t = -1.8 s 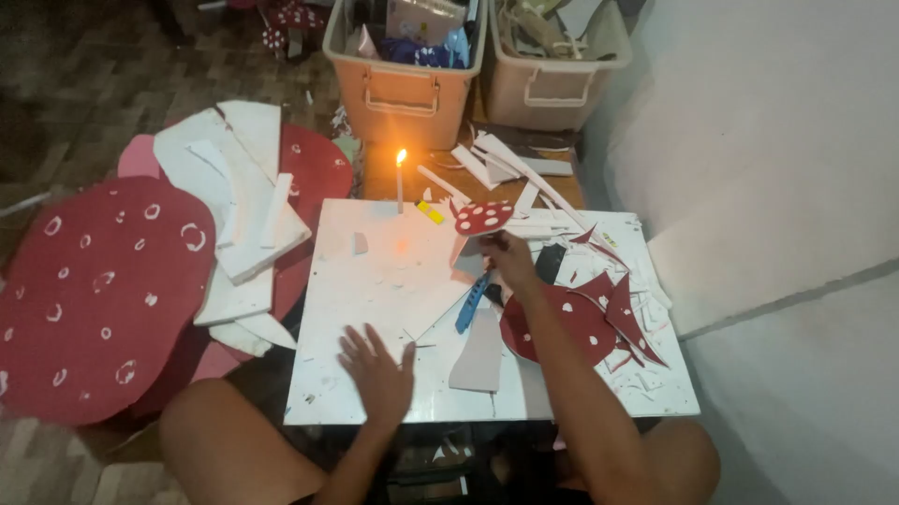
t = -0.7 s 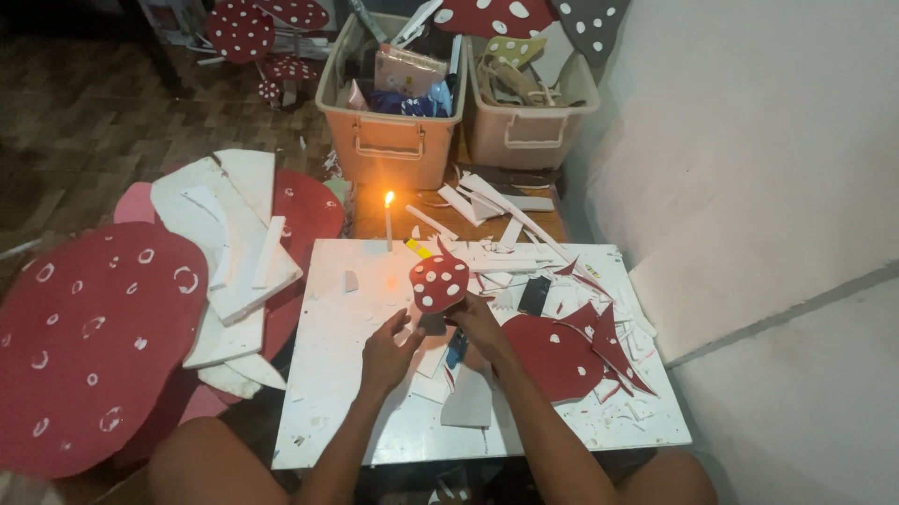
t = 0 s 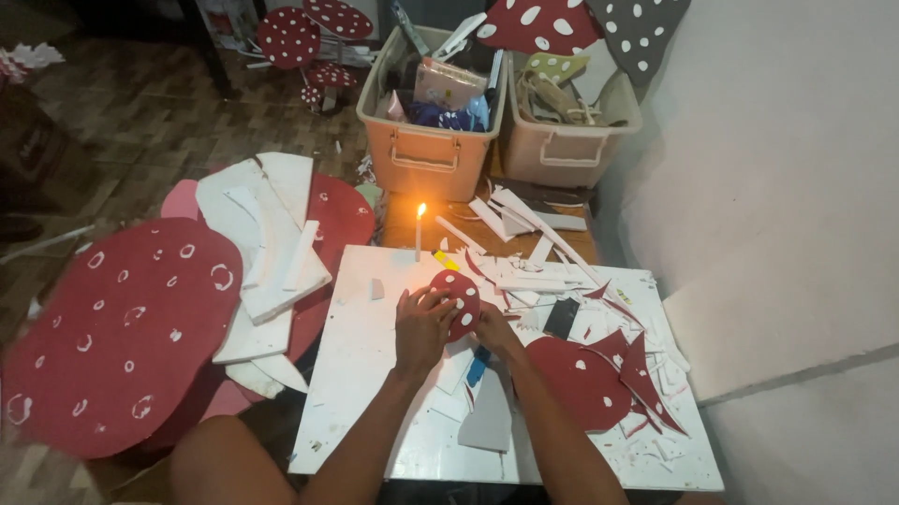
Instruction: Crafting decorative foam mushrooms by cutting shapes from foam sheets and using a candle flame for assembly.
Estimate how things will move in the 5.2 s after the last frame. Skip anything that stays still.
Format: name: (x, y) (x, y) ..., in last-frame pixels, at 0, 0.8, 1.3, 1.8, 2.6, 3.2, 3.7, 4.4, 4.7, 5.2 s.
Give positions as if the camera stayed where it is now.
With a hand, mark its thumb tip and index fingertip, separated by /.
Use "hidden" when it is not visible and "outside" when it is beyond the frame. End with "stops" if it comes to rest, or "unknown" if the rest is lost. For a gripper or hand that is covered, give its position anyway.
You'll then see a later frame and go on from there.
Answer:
small red foam mushroom with white dots: (454, 304) (448, 306) (452, 308) (451, 306) (454, 309) (472, 292) (454, 290) (462, 306) (462, 298) (443, 309)
left hand: (459, 309)/(458, 301) (451, 310)/(452, 305) (449, 313)/(450, 308) (450, 313)/(451, 308) (452, 320)/(456, 311) (443, 305)/(433, 294) (447, 326)/(440, 320) (445, 337)/(447, 323) (406, 339)/(406, 326) (420, 366)/(403, 345)
right hand: (459, 318)/(451, 311) (459, 320)/(451, 321) (461, 315)/(450, 317) (463, 313)/(453, 317) (464, 316)/(455, 318) (494, 310)/(478, 302) (478, 325)/(472, 312) (471, 355)/(481, 319) (462, 332)/(464, 332) (456, 328)/(473, 340)

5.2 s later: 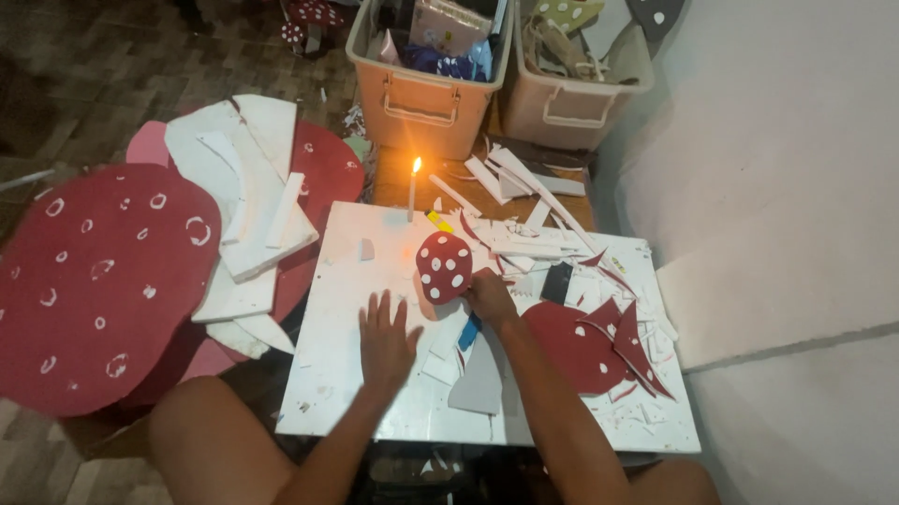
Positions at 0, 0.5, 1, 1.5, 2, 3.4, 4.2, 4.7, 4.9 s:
small red foam mushroom with white dots: (444, 268) (446, 269) (444, 293) (442, 291) (441, 289) (279, 355) (320, 327) (299, 331) (301, 333)
dark brown foam offcut: (545, 159) (545, 159) (545, 159) (558, 173) (571, 158) (411, 364) (411, 354) (429, 337) (399, 378)
left hand: (421, 325)/(404, 303) (433, 323)/(416, 300) (438, 323)/(437, 313) unknown
right hand: (457, 288)/(474, 300) (462, 294)/(469, 292) (546, 212)/(546, 214) (569, 186)/(571, 188) (569, 181)/(572, 167) (404, 414)/(409, 408) (402, 395)/(408, 395) (422, 386)/(431, 382) (397, 415)/(408, 410)

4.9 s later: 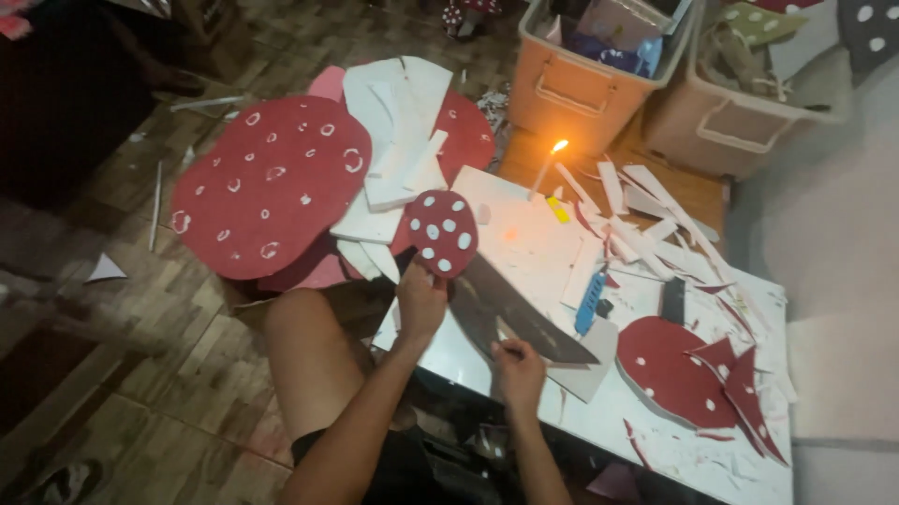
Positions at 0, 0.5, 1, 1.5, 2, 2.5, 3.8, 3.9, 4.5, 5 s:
small red foam mushroom with white dots: (441, 233) (432, 241) (418, 233) (434, 244) (432, 244) (438, 249) (466, 307) (469, 307) (478, 309) (478, 306)
dark brown foam offcut: (506, 311) (488, 316) (488, 316) (487, 309) (492, 309) (501, 311) (516, 322) (520, 320) (527, 320) (526, 316)
left hand: (442, 270)/(441, 260) (424, 280)/(432, 271) (424, 270)/(423, 262) (429, 282)/(431, 280) (431, 281)/(428, 288) (439, 285)/(437, 290) (470, 338)/(468, 329) (472, 339)/(470, 326) stops
right hand: (493, 346)/(503, 346) (524, 360)/(525, 348) (579, 369)/(582, 344) (533, 362)/(530, 324) (536, 360)/(533, 323) (560, 361)/(563, 331) (558, 353)/(569, 325) (563, 350)/(578, 324) (533, 341)/(545, 320) (527, 342)/(541, 319)

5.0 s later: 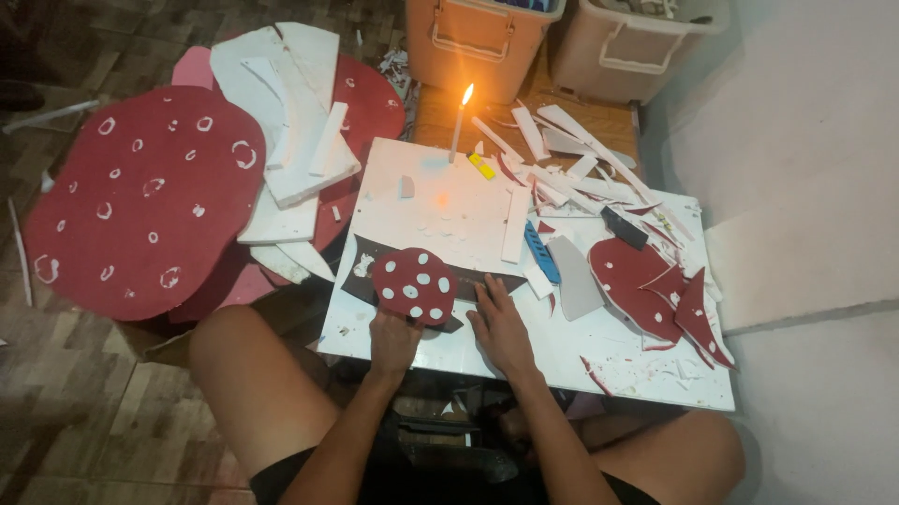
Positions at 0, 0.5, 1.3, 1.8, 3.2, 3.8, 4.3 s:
small red foam mushroom with white dots: (413, 286) (413, 285) (411, 283) (425, 266) (413, 284) (413, 283) (387, 274)
left hand: (419, 317)/(414, 303) (419, 315)/(411, 298) (421, 311)/(408, 289) (405, 297)/(413, 264) (423, 316)/(408, 297) (424, 315)/(409, 295) (409, 306)/(397, 295)

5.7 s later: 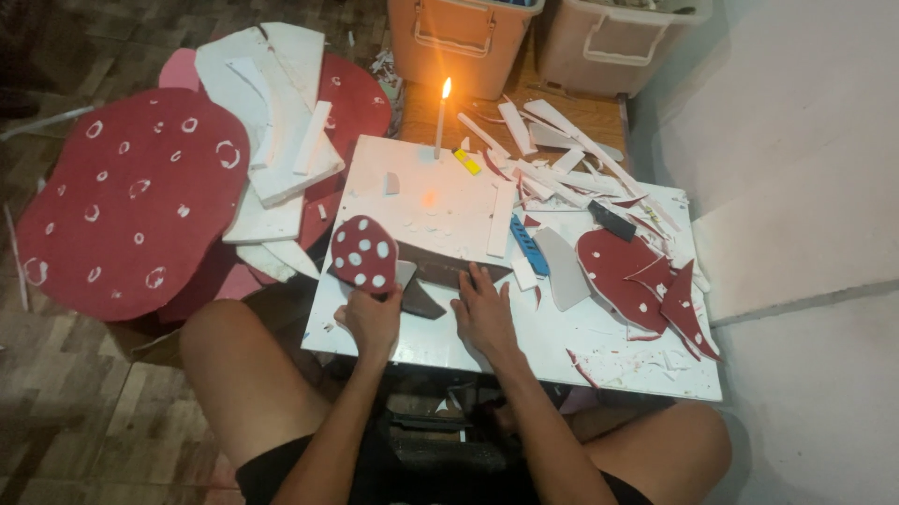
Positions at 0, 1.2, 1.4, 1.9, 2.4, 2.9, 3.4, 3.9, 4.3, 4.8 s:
small red foam mushroom with white dots: (365, 255) (384, 248) (390, 247) (393, 247) (387, 246) (389, 246) (394, 243) (403, 241) (347, 260) (387, 290)
blue utility knife: (528, 245) (481, 250) (465, 248) (460, 235) (453, 238) (453, 239) (458, 253) (465, 261) (509, 272) (506, 284)
left hand: (398, 293)/(389, 292) (422, 232)/(421, 244) (428, 234)/(427, 247) (433, 230)/(432, 245) (429, 230)/(425, 239) (427, 234)/(422, 237) (435, 233)/(427, 233) (444, 235)/(435, 235) (392, 264)/(359, 257) (404, 309)/(391, 293)
right hand: (455, 297)/(461, 274) (489, 273)/(488, 262) (466, 271)/(469, 262) (461, 261)/(468, 245) (453, 263)/(457, 256) (453, 263)/(456, 262) (459, 273)/(463, 270) (461, 288)/(466, 282) (504, 288)/(511, 279) (502, 298)/(511, 289)

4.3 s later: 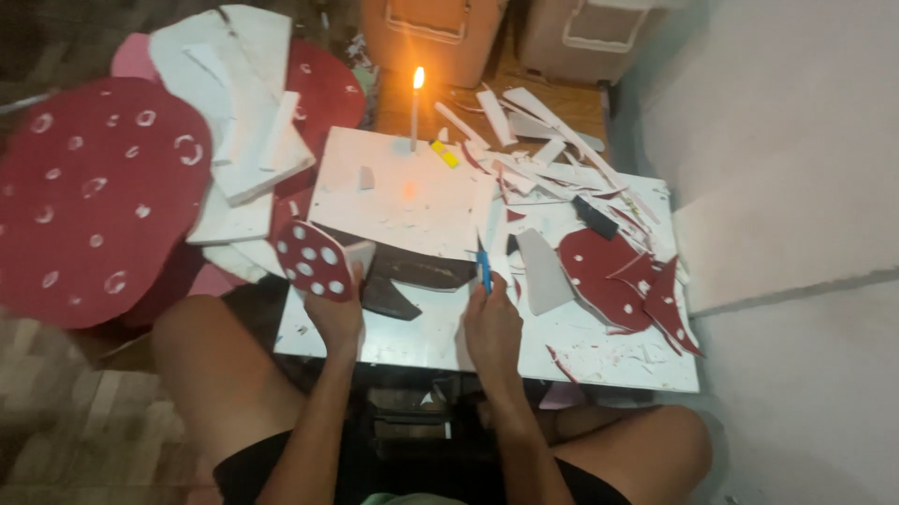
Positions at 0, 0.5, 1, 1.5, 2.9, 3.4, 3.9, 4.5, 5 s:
small red foam mushroom with white dots: (317, 261) (363, 289) (361, 289) (367, 289) (370, 288) (370, 290) (369, 288) (340, 279) (347, 278)
blue utility knife: (485, 271) (482, 282) (493, 309) hidden hidden (499, 320) (499, 320) hidden hidden
left hand: (364, 264)/(330, 257) (381, 308)/(366, 292) (375, 310)/(362, 292) (379, 308)/(360, 292) (379, 304)/(358, 287) (383, 306)/(360, 289) (381, 306)/(357, 288) (354, 301)/(340, 289) (361, 296)/(345, 284)
right hand: (479, 288)/(487, 277) (478, 297)/(488, 286) (487, 322)/(499, 316) (475, 304)/(463, 289) (365, 249)/(335, 250) (396, 139)/(367, 141) (432, 243)/(408, 238) (438, 294)/(403, 274) (438, 292)/(404, 270)

